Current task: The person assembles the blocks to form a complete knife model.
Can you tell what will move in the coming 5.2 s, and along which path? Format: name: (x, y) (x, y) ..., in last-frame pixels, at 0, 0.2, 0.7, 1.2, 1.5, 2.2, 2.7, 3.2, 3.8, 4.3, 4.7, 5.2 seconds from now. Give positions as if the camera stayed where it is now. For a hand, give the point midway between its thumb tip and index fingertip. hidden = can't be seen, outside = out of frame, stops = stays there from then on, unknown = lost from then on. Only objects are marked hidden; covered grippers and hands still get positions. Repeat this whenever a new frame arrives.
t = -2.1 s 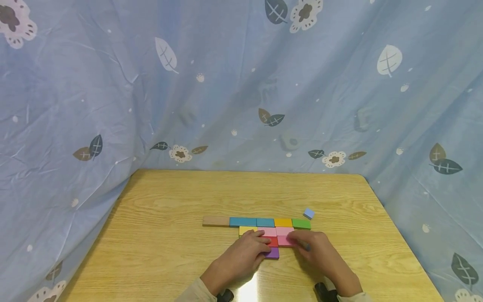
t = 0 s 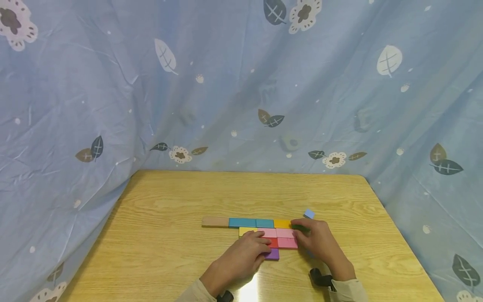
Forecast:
small light blue square block: (309, 214) (309, 214) (309, 214) (309, 215) (309, 214) (306, 227) (300, 233) stops
small light blue square block: hidden (312, 252) (312, 252) (312, 252) (312, 252) (312, 252) (312, 252) (312, 252) (312, 252) (314, 256) (314, 256) (300, 252)
right hand: (294, 230) (295, 230) (306, 225) (315, 214) (313, 214) (309, 228) (302, 233) (301, 235) (306, 238) (318, 254) (318, 256) (303, 253)

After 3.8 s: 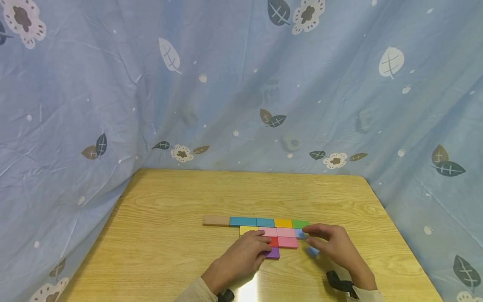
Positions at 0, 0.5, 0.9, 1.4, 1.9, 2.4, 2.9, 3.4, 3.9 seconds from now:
small light blue square block: (313, 252) (314, 255) (315, 256) (301, 251) (286, 251) stops
right hand: (307, 237) (319, 254) (318, 256) (304, 252) (290, 254) (288, 254) (286, 255) (286, 256) (289, 249)

